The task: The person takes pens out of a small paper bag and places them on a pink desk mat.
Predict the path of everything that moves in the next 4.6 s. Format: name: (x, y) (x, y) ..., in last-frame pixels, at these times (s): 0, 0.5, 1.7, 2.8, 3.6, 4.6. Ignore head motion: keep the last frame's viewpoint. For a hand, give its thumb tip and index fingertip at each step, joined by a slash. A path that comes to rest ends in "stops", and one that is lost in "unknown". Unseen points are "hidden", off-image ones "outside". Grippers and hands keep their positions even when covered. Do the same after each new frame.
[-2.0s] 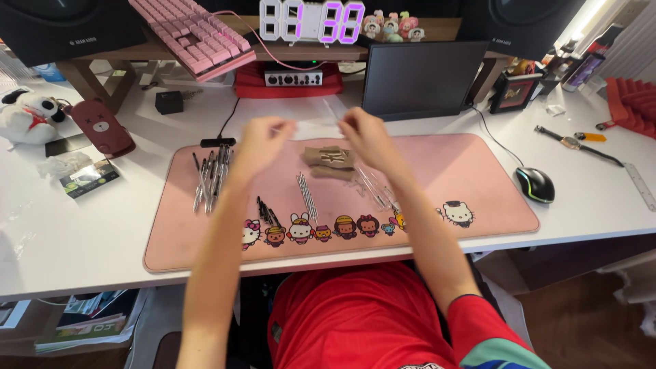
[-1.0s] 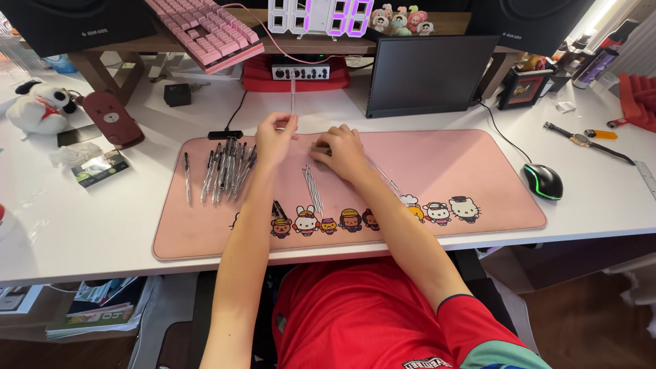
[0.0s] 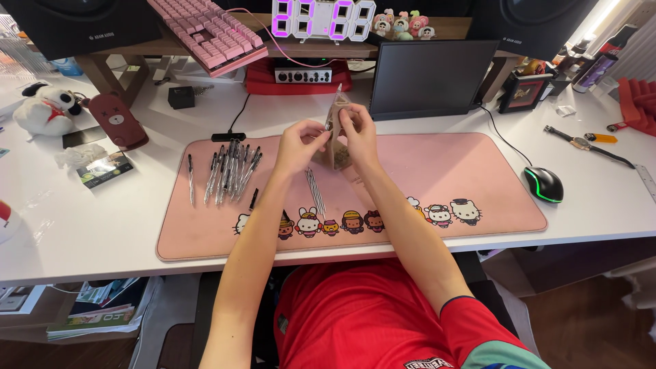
clear plastic pen barrel: (332, 113) (335, 113) (340, 112) (339, 114) (339, 115) (338, 129)
right hand: (342, 110)/(342, 108) (332, 117)/(331, 119) (334, 115)/(331, 122) (334, 116)/(332, 124) (335, 115)/(330, 121) (354, 111)/(350, 113)

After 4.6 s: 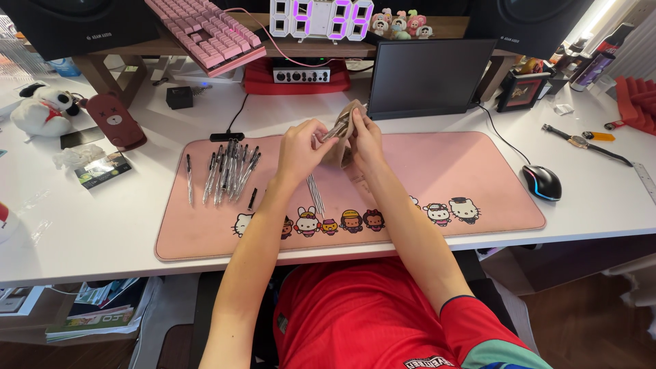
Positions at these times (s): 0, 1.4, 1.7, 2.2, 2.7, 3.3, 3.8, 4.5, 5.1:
clear plastic pen barrel: (337, 128) (330, 119) (333, 123) (336, 116) (336, 126) (335, 118) (331, 125) (325, 130) (321, 128)
left hand: (334, 138)/(325, 135) (315, 118)/(314, 120) (327, 130)/(323, 124) (329, 136)/(325, 129) (333, 134)/(330, 131) (329, 134)/(324, 128) (330, 129)/(325, 126) (329, 135)/(324, 129) (333, 131)/(329, 117)
right hand: (353, 110)/(349, 112) (361, 109)/(356, 111) (361, 108)/(356, 112) (333, 114)/(330, 123) (359, 107)/(353, 112) (334, 116)/(330, 122) (353, 110)/(348, 116) (340, 114)/(333, 120) (343, 115)/(334, 118)

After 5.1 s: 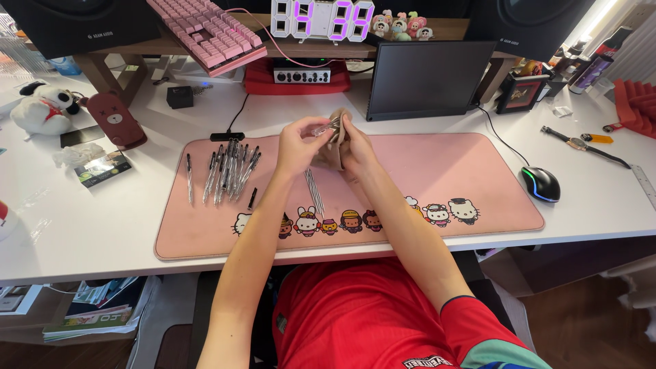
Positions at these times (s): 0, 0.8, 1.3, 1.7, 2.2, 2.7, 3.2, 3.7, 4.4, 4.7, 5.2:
clear plastic pen barrel: (322, 129) (310, 116) (324, 115) (328, 122) (335, 131) (329, 126) (336, 121) (336, 127) stops
brown printed cloth: (334, 140) (330, 142) (332, 142) (330, 144) (338, 138) (330, 141) (337, 139) (340, 139) stops
left hand: (334, 132)/(329, 118) (320, 118)/(319, 114) (319, 122)/(316, 117) (323, 128)/(320, 132) (331, 135)/(328, 140) (326, 130)/(324, 135) (328, 131)/(329, 144) (330, 136)/(332, 148) (328, 142)/(326, 146) stops
right hand: (343, 116)/(335, 119) (338, 118)/(331, 122) (337, 117)/(330, 120) (327, 120)/(322, 125) (345, 111)/(339, 118) (331, 117)/(326, 125) (340, 113)/(334, 120) (345, 110)/(339, 117) (362, 107)/(357, 112) (363, 106)/(358, 110) (360, 108)/(359, 120)

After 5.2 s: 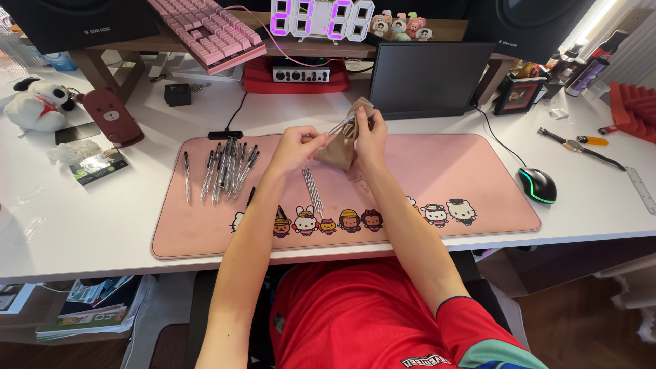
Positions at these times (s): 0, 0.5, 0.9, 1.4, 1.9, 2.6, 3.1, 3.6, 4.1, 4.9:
right hand: (361, 108)/(359, 121) (356, 108)/(350, 118) (357, 107)/(350, 115) (358, 108)/(348, 112) (353, 108)/(345, 113) (354, 108)/(345, 114) (347, 110)/(342, 117) (360, 108)/(352, 112) (348, 109)/(341, 114) (343, 111)/(336, 116)

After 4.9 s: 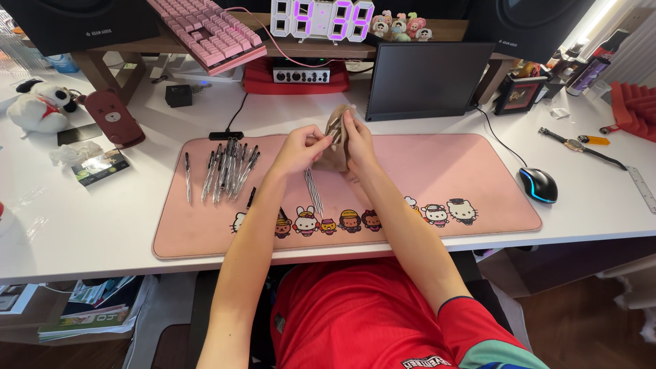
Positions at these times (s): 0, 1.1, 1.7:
clear plastic pen barrel: (334, 128) (340, 131) (321, 121)
left hand: (332, 140)/(327, 148) (330, 146)/(325, 151) (315, 123)/(313, 126)
right hand: (344, 111)/(337, 116) (358, 110)/(350, 115) (350, 113)/(344, 121)

